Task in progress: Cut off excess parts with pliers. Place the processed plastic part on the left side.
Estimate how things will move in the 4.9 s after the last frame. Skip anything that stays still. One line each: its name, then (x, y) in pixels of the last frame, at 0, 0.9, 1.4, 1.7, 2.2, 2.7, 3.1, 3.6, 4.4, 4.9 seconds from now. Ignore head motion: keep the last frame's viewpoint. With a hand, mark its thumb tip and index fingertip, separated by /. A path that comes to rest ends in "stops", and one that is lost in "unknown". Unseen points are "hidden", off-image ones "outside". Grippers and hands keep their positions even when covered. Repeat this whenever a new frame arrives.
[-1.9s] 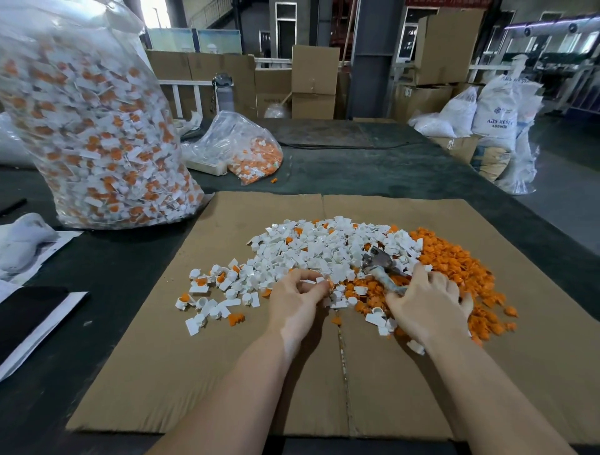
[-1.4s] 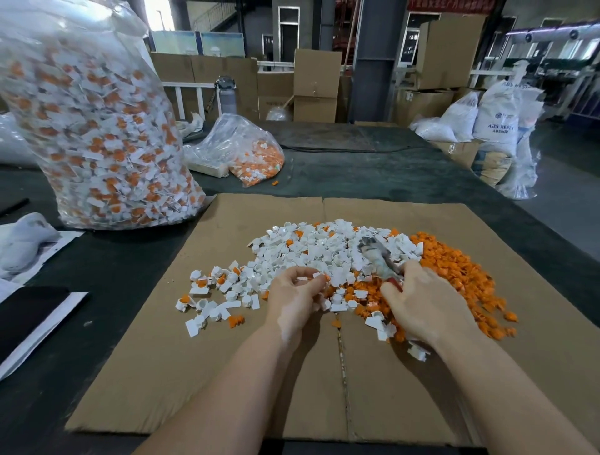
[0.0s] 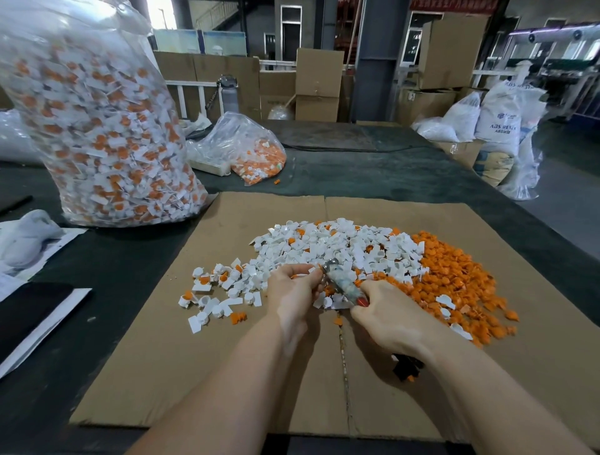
pliers with red and black handles: (357, 296) (405, 285) stops
white and orange plastic part: (318, 270) (324, 284) (330, 299) (329, 301) (314, 296) hidden hidden hidden hidden hidden
small orange plastic piece: (411, 378) (411, 378) (411, 378) (411, 378) (411, 378) (411, 378) (397, 369) hidden hidden hidden
left hand: (318, 272)/(315, 269) (323, 282)/(328, 279) (338, 310)/(337, 286) (339, 309)/(341, 289) (322, 295)/(321, 273) (219, 267)/(214, 251) (273, 271)/(273, 257) (329, 290)/(326, 278) (332, 293)/(332, 286) (326, 288)/(327, 289)
right hand: (347, 297)/(359, 306) (363, 290)/(360, 269) (342, 296)/(336, 292) (338, 302)/(334, 296) (334, 301)/(337, 291) (364, 301)/(356, 298) (394, 377)/(383, 349) (349, 291)/(344, 283) (352, 298)/(347, 285) (341, 298)/(345, 303)

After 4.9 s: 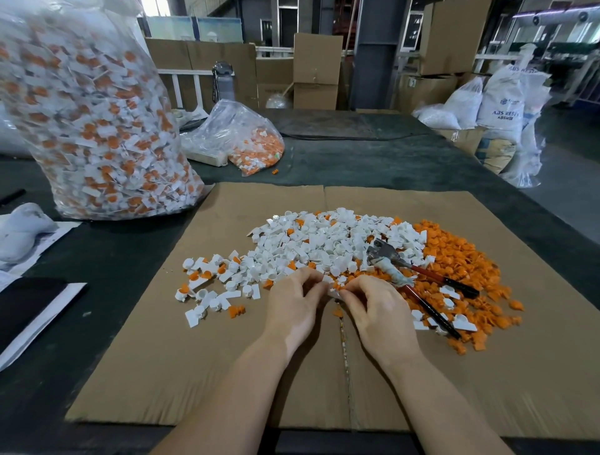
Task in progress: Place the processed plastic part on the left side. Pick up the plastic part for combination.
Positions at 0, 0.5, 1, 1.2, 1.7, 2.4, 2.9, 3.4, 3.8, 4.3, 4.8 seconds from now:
pliers with red and black handles: (407, 276) (407, 276) (407, 276) (407, 276) (407, 276) (395, 267) (403, 267) (357, 288) (358, 289) (361, 286) (394, 273)
white and orange plastic part: (331, 290) (338, 291) (335, 288) (334, 289) (334, 287) (326, 277) (323, 271) (321, 264) (318, 261) (321, 257) (317, 272)
left hand: (326, 279)/(328, 281) (338, 288)/(338, 289) (328, 287)/(332, 283) (329, 286)/(336, 277) (335, 286)/(340, 279) (332, 280)/(332, 272) (330, 274)/(330, 267) (325, 268)/(324, 261) (318, 263)/(317, 257) (322, 258)/(320, 253) (319, 270)/(321, 255)
right hand: (341, 290)/(346, 295) (342, 298)/(353, 308) (335, 295)/(339, 287) (338, 298)/(332, 276) (339, 295)/(335, 282) (390, 266)/(405, 252) (398, 273)/(416, 261) (354, 292)/(382, 307) (360, 305)/(358, 314) (341, 286)/(352, 297) (373, 278)/(402, 259)

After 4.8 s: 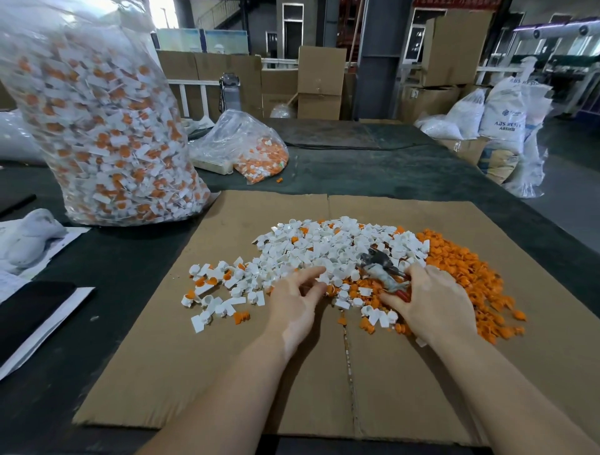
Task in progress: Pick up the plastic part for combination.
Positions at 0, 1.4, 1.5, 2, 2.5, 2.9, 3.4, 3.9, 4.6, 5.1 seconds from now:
white and orange plastic part: (321, 280) (328, 300) (328, 301) (327, 299) (331, 300) (328, 300) (326, 293) (234, 257) hidden hidden
left hand: (323, 278)/(325, 263) (339, 307)/(340, 288) (340, 308)/(341, 290) (340, 306)/(338, 287) (339, 308)/(338, 288) (336, 308)/(338, 289) (330, 297)/(331, 279) (235, 255)/(227, 246) (266, 304)/(269, 298) (302, 289)/(305, 288)
right hand: (376, 286)/(405, 268) (338, 305)/(340, 307) (338, 306)/(341, 308) (339, 301)/(336, 299) (344, 296)/(341, 298) (339, 303)/(335, 300) (336, 299)/(341, 298) (337, 302)/(339, 306) (338, 302)/(339, 307) (337, 306)/(332, 303)

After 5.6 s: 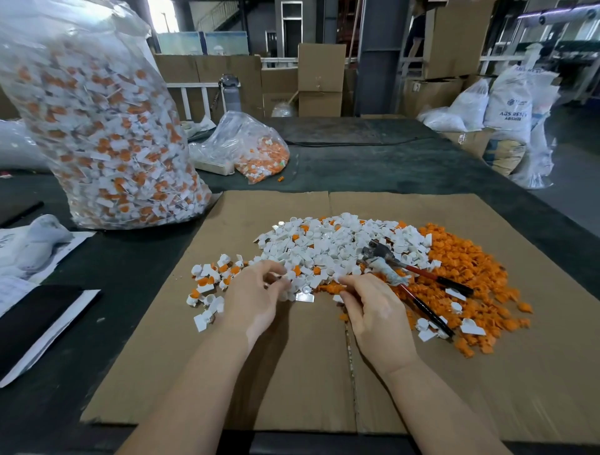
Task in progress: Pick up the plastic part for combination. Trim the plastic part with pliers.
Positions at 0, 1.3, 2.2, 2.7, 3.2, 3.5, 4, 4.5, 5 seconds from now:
white and orange plastic part: hidden (340, 289) (337, 287) (337, 287) (340, 290) (344, 293) (337, 289) (336, 290) (331, 279)
left hand: (284, 273)/(287, 270) (336, 292)/(338, 289) (332, 290)/(337, 278) (330, 289)/(336, 278) (333, 290)/(341, 281) (339, 291)/(350, 285) (328, 288)/(336, 278) (330, 290)/(336, 280) (335, 281)/(333, 275)
right hand: (345, 296)/(339, 285) (347, 296)/(357, 306) (344, 295)/(346, 296) (348, 291)/(349, 295) (348, 300)/(359, 310) (351, 301)/(360, 312) (337, 298)/(335, 276) (339, 293)/(335, 278) (357, 278)/(366, 260)

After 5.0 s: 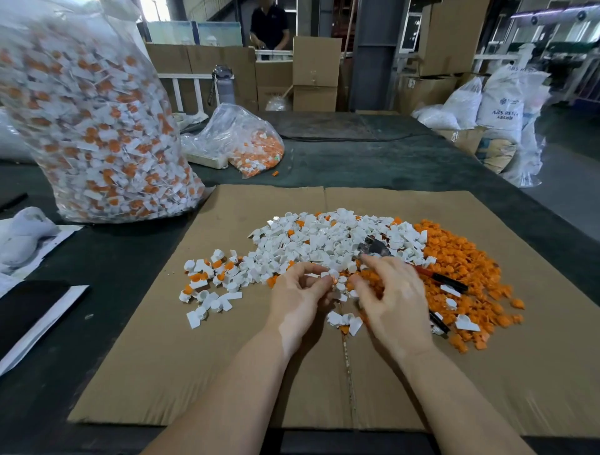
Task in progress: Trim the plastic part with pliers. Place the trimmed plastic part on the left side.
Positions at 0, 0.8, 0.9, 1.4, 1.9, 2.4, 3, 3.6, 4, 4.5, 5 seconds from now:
pliers with red and black handles: (398, 263) (391, 258) (372, 263) (360, 274) (357, 277) (401, 267) (406, 270) stops
white and orange plastic part: (327, 275) (324, 260) (323, 253) (316, 247) (316, 251) (316, 271) (327, 284) (324, 278) (236, 254) hidden hidden
left hand: (331, 277)/(329, 271) (326, 259)/(322, 256) (325, 252)/(321, 249) (314, 246)/(312, 243) (317, 251)/(311, 249) (315, 267)/(319, 255) (325, 291)/(330, 264) (328, 285)/(323, 263) (237, 247)/(236, 239) (306, 270)/(306, 263) (338, 285)/(341, 271)
right hand: (353, 274)/(362, 256) (379, 257)/(396, 266) (363, 268)/(381, 285) (358, 296)/(360, 297) (339, 282)/(351, 290) (380, 271)/(412, 259) (341, 288)/(339, 288) (337, 286)/(339, 284) (339, 285)/(341, 288) (343, 285)/(343, 286) (355, 282)/(351, 279)

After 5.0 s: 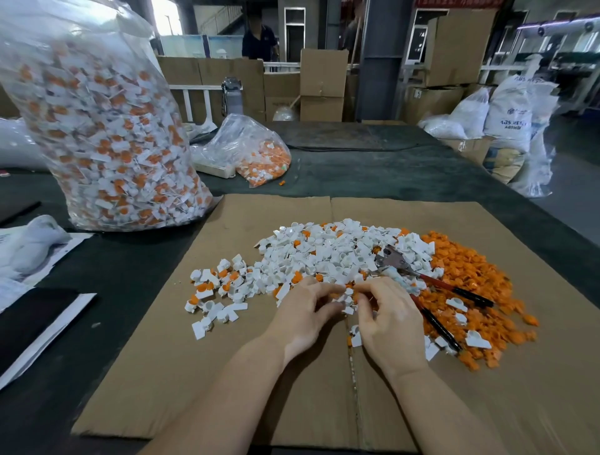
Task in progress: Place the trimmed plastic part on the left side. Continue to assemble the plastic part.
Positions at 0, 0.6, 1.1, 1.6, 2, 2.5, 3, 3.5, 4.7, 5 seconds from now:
white and orange plastic part: hidden hidden (332, 287) (335, 289) (334, 287) (340, 290) (344, 295) (341, 292) (340, 289) (336, 284)
left hand: (344, 297)/(347, 283) (329, 288)/(336, 286) (337, 286)/(336, 271) (339, 292)/(336, 284) (339, 289)/(342, 279) (340, 293)/(339, 290) (343, 298)/(342, 299) (334, 294)/(337, 291) (341, 290)/(337, 289) (338, 285)/(335, 285)
right hand: (361, 295)/(357, 291) (370, 300)/(365, 291) (359, 308)/(363, 302) (354, 292)/(359, 289) (362, 289)/(358, 274) (352, 291)/(353, 293) (350, 301)/(359, 309) (345, 298)/(338, 277) (348, 294)/(350, 276) (410, 287)/(425, 268)

